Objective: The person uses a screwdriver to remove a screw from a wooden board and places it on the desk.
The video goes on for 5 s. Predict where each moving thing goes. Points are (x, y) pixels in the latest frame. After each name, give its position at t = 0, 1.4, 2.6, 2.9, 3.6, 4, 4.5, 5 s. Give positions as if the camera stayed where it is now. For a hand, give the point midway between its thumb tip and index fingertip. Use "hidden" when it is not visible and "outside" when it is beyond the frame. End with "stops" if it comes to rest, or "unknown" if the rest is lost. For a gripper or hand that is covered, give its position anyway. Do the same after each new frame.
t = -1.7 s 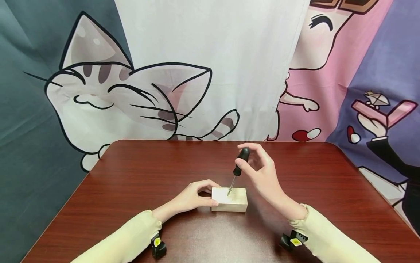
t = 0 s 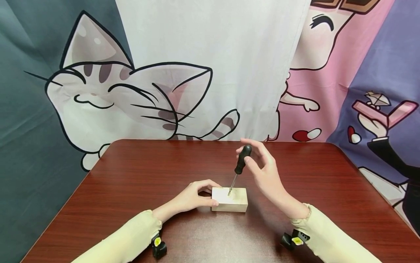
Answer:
black-handled screwdriver: (240, 167) (241, 168) (240, 168) (242, 167) (244, 166) (244, 165) (246, 161) (254, 166)
right hand: (242, 150) (239, 152) (239, 153) (243, 150) (246, 150) (247, 150) (253, 153) (264, 165)

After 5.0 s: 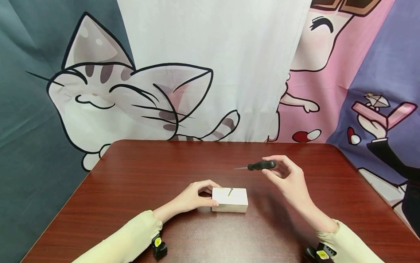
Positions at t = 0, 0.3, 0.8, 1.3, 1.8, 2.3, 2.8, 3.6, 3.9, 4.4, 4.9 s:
black-handled screwdriver: (255, 167) (263, 170) (272, 178) (276, 183) (277, 188) (274, 194) (274, 199) stops
left hand: (220, 198) (220, 199) (220, 199) (220, 198) (220, 199) (220, 199) (219, 190) (231, 192) stops
right hand: (265, 165) (273, 171) (284, 181) (289, 189) (289, 194) (283, 203) (283, 211) (281, 212) stops

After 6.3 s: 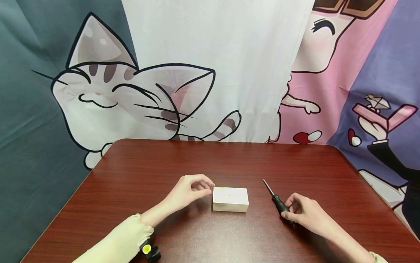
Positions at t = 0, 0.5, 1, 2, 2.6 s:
small metal screw: (211, 190) (204, 190) (194, 191) (185, 193) (185, 192)
left hand: (212, 191) (204, 192) (194, 194) (184, 195) (183, 195)

